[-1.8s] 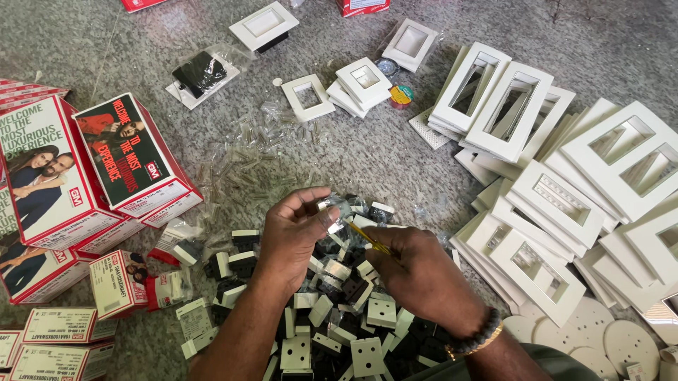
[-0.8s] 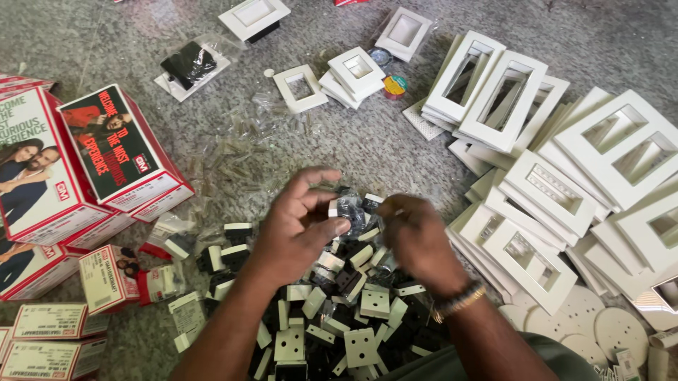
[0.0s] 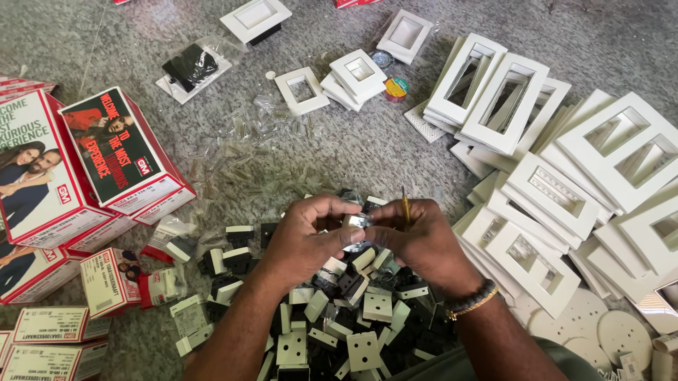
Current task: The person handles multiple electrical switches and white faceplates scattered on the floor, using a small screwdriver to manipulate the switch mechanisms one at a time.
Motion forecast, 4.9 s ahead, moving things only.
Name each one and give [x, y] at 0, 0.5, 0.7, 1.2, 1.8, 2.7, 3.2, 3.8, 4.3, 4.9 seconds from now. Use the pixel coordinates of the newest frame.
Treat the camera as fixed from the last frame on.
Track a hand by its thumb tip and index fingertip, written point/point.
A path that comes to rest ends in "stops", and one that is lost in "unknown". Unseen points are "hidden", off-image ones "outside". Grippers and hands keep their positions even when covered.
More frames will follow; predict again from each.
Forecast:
yellow screwdriver: [406, 214] [405, 216] [412, 211] [423, 198] [400, 239] [397, 255] [434, 209] [411, 188] stops
black and white switch module: [355, 225] [361, 224] [360, 221] [361, 224] [286, 189] hidden hidden hidden hidden hidden
left hand: [360, 231]/[359, 215] [361, 224]/[360, 210] [355, 213]/[361, 202] [360, 218]/[372, 207] [276, 186]/[282, 183] [333, 246]/[337, 246] [292, 250]/[310, 239] [371, 286]/[356, 249] [365, 292]/[365, 259] [305, 252]/[326, 248]
right hand: [370, 235]/[370, 230] [376, 214]/[370, 230] [382, 213]/[374, 228] [402, 211]/[396, 221] [395, 259]/[404, 264] [399, 212]/[395, 237] [436, 179]/[442, 197] [431, 237]/[426, 229] [431, 190]/[430, 183] [399, 248]/[397, 248]

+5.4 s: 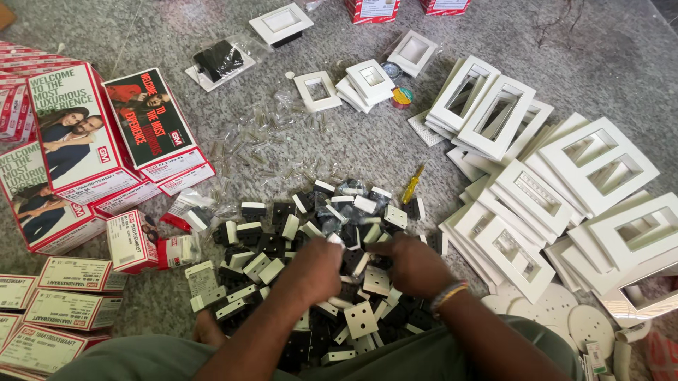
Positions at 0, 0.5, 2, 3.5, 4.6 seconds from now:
bunch of clear plastic wrappers: [393, 234] [397, 242] [385, 202] [356, 184] [297, 168]
left hand: [329, 279]/[332, 270] [341, 283]/[358, 256] [339, 200]/[358, 181] [349, 183]/[359, 177] [310, 154]/[304, 133]
right hand: [379, 272]/[366, 249] [398, 239]/[396, 246] [381, 202]/[386, 198] [358, 169]/[349, 160] [442, 222]/[439, 196]

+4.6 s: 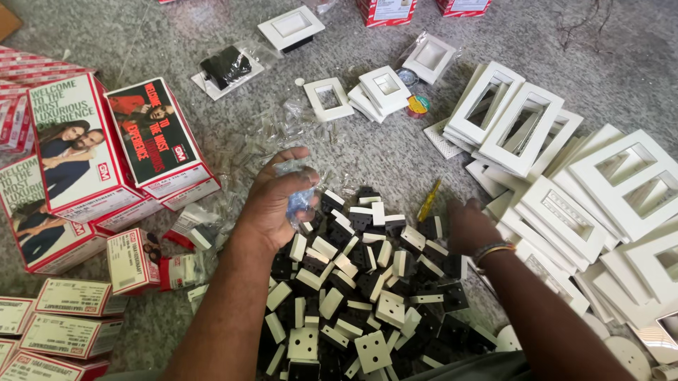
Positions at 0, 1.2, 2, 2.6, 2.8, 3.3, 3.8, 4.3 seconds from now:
black and white switch module: hidden hidden hidden [425, 273] [425, 273] [402, 251] [381, 230] [358, 223]
bunch of clear plastic wrappers: [298, 193] [491, 324] hidden hidden hidden hidden hidden hidden
left hand: [311, 178]/[305, 152] [472, 273]/[443, 244] [409, 219]/[408, 223] outside/[646, 366] [618, 378]/[591, 356] [415, 269]/[413, 263] [387, 235]/[381, 215] [357, 215]/[346, 211]
right hand: [456, 241]/[454, 212] [464, 311]/[458, 304] outside [664, 370]/outside [524, 318]/[537, 283] [569, 330]/[569, 300] [429, 202]/[437, 185] [429, 210]/[431, 189]

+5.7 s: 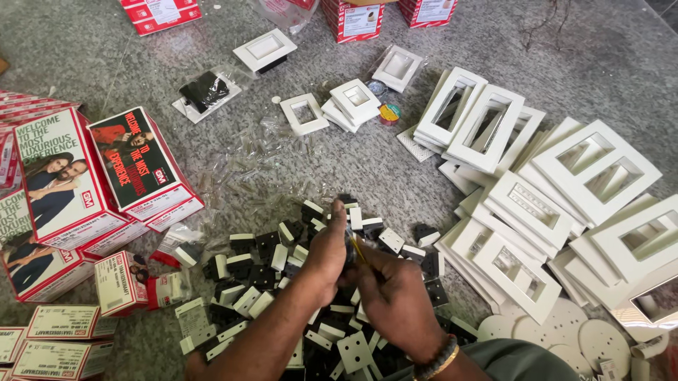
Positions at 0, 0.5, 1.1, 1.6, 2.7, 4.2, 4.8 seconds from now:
yellow screwdriver: [358, 250] [361, 251] [378, 235] [414, 222] [432, 211] [385, 231] [497, 251]
black and white switch module: [349, 246] [344, 261] [358, 260] [371, 240] [359, 266] [353, 241] [326, 257]
left hand: [336, 205]/[362, 230] [357, 205]/[360, 224] [356, 209]/[379, 251] [368, 239]/[380, 223] [355, 282]/[358, 267] [380, 263]/[363, 244] [330, 279]/[331, 256]
right hand: [363, 270]/[349, 247] [370, 259]/[365, 260] [367, 254]/[363, 249] [392, 236]/[399, 239] [413, 219]/[416, 224] [381, 244]/[374, 237] [496, 278]/[494, 280]

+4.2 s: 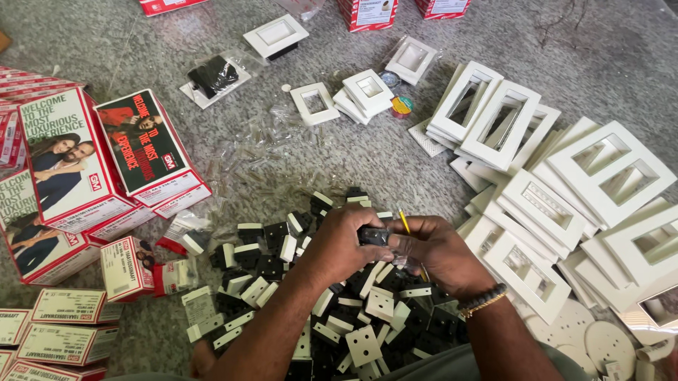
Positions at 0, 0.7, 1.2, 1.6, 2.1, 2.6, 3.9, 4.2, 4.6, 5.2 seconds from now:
yellow screwdriver: [407, 228] [518, 252] [450, 306] [395, 350] stops
black and white switch module: [373, 237] [340, 252] hidden hidden hidden hidden hidden hidden hidden hidden
white square socket module: [406, 236] [406, 236] [406, 236] [406, 236] [394, 231] hidden [445, 179] stops
left hand: [395, 259]/[378, 240] [341, 274]/[342, 251] [342, 261]/[335, 230] [345, 297]/[338, 261] [334, 275]/[328, 250] [334, 254]/[327, 233] [353, 276]/[350, 253] [366, 303]/[366, 279] [335, 286]/[343, 272] [346, 284]/[342, 264]
right hand: [395, 240]/[388, 233] [511, 278]/[508, 280] unknown

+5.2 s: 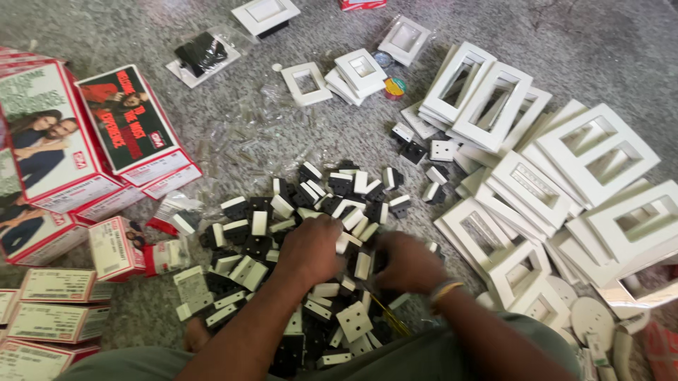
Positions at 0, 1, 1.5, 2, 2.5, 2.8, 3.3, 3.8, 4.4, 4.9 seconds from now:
left hand: [339, 256]/[335, 237] [310, 164]/[315, 169] [288, 164]/[292, 167] [293, 231]/[275, 211] [302, 212]/[297, 202] [283, 199]/[275, 192] [281, 260]/[283, 236] [305, 323]/[305, 276] [313, 331]/[304, 274] [328, 260]/[325, 245]
right hand: [375, 276]/[374, 249] [422, 151]/[436, 120] [388, 197]/[397, 171] [368, 215]/[373, 197] [346, 225]/[349, 219] [331, 253]/[318, 217] [336, 339]/[330, 281] [368, 317]/[372, 307] [358, 341]/[360, 321] [316, 362]/[311, 313]

